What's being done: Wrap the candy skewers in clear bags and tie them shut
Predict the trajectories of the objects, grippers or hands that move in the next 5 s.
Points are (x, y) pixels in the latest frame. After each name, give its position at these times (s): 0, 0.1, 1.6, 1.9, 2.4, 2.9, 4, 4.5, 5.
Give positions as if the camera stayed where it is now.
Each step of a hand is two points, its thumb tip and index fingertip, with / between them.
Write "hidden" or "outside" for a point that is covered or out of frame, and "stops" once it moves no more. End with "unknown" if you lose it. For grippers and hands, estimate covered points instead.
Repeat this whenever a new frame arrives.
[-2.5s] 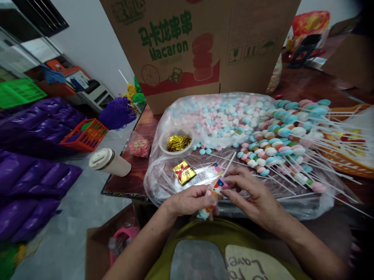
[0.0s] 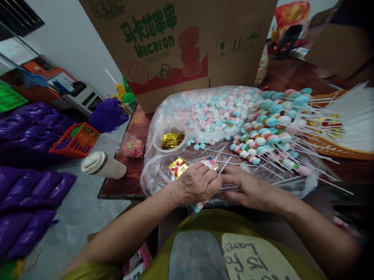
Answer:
bagged pastel candy skewer: (203, 202) (204, 202) (209, 201) (207, 205) (204, 208) (200, 186) (153, 186) (163, 173) (162, 169)
gold twist tie: hidden hidden hidden hidden hidden hidden hidden (170, 132) (179, 142)
left hand: (217, 185)/(215, 186) (218, 187)/(216, 187) (216, 183)/(212, 189) (223, 185)/(217, 195) (226, 188)/(216, 204) (202, 184)/(200, 186) (150, 168)/(153, 169) (160, 156)/(162, 157) (162, 152)/(166, 151)
right hand: (222, 193)/(214, 189) (222, 199)/(213, 194) (217, 183)/(216, 188) (220, 185)/(219, 191) (224, 192)/(210, 186) (208, 182)/(208, 186) unknown

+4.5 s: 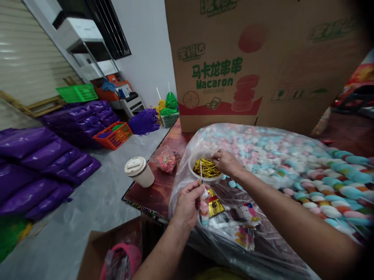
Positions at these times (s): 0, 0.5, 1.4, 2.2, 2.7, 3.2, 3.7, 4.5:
bagged pastel candy skewer: (204, 207) (205, 202) (257, 257) (256, 234) (260, 226) (317, 250) hidden hidden
gold twist tie: (212, 159) (223, 175) (264, 230) hidden hidden hidden hidden hidden
stack of clear printed bags: (237, 215) (237, 215) (237, 215) (237, 215) (237, 215) (237, 215) (241, 215) (226, 214)
left hand: (206, 186)/(204, 186) (210, 184)/(211, 182) (268, 236)/(264, 241) (229, 196)/(250, 204) (270, 230)/(275, 237) outside (235, 209)/(232, 204) (202, 205)/(197, 194)

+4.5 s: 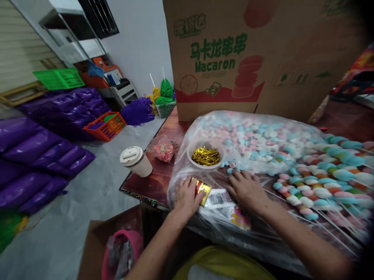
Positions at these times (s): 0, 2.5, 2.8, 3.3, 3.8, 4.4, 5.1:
stack of clear printed bags: (222, 204) (222, 204) (222, 204) (222, 204) (236, 212) (240, 212) (252, 214)
left hand: (200, 193)/(195, 182) (344, 275)/(324, 245) outside (271, 231)/(258, 209) (239, 199)/(228, 194) (237, 195)/(245, 192) (263, 205)/(255, 205)

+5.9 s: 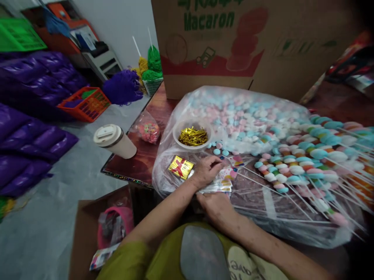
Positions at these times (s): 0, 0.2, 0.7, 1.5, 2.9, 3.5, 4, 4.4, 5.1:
gold and red foil packet: (181, 167) (178, 169) (172, 174) (208, 174) hidden (242, 180) stops
stack of clear printed bags: (219, 180) (203, 181) (198, 184) (259, 203) stops
pastel candy skewer: hidden hidden hidden hidden (295, 192) (273, 211) (265, 206) (272, 222) (256, 209)
clear printed candy bag: hidden hidden hidden hidden (242, 176) (246, 206) (237, 200) (250, 219) (246, 206)
left hand: (224, 162)/(223, 164) (206, 165)/(204, 164) (180, 168)/(174, 169) (204, 169)/(202, 171) (237, 183)/(240, 182) (272, 238)/(255, 206) (245, 230)/(237, 198) (258, 256)/(247, 234) (259, 226)/(246, 209)
right hand: (202, 205)/(200, 205) (212, 190)/(211, 196) (209, 175)/(211, 178) (234, 164)/(229, 153) outside/(354, 212) unknown

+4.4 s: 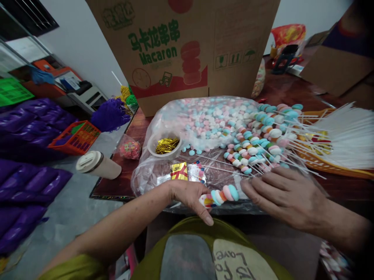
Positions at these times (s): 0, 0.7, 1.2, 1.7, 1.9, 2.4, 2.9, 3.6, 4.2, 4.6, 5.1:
pastel candy skewer: (217, 197) (216, 193) (217, 180) (217, 188) (218, 193) (217, 186) (224, 191) (219, 187) (219, 193) stops
clear printed candy bag: (205, 200) (210, 192) (209, 180) (212, 188) (216, 194) (211, 186) (215, 192) (215, 185) (215, 191) stops
left hand: (210, 227)/(204, 213) (220, 206)/(212, 195) (203, 181)/(201, 178) (219, 201)/(210, 184) (224, 220)/(219, 197) (215, 206)/(221, 186) (228, 212)/(217, 206) (228, 208)/(225, 182) (217, 207)/(221, 199) (223, 208)/(214, 197) (219, 216)/(213, 199)
right hand: (259, 194)/(242, 190) (250, 200)/(237, 199) (252, 189)/(243, 191) (256, 194)/(240, 191) (257, 189)/(243, 189) (254, 190)/(245, 192) (266, 188)/(251, 188) (244, 193)/(239, 198) (255, 196)/(245, 199) (255, 198)/(254, 206) (255, 193)/(249, 199)

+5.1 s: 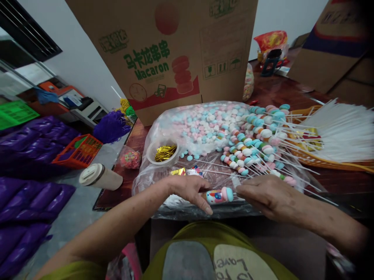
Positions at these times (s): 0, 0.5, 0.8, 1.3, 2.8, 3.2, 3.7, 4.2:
pastel candy skewer: (214, 197) (220, 192) (220, 194) (226, 193) (226, 195) (227, 196) (230, 197) (221, 194)
clear printed candy bag: (213, 197) (220, 192) (220, 194) (226, 193) (222, 194) (226, 196) (227, 197) (218, 194)
left hand: (216, 219)/(210, 203) (217, 196)/(216, 188) (229, 203)/(221, 191) (237, 208)/(228, 191) (229, 206)/(229, 193) (222, 190)/(227, 192) (224, 194)/(227, 196) (218, 181)/(220, 174)
right hand: (249, 194)/(245, 200) (253, 200)/(250, 207) (256, 201)/(248, 205) (250, 196)/(241, 198) (264, 199)/(236, 190) (267, 198)/(237, 190) (265, 202)/(241, 197) (261, 196)/(237, 192)

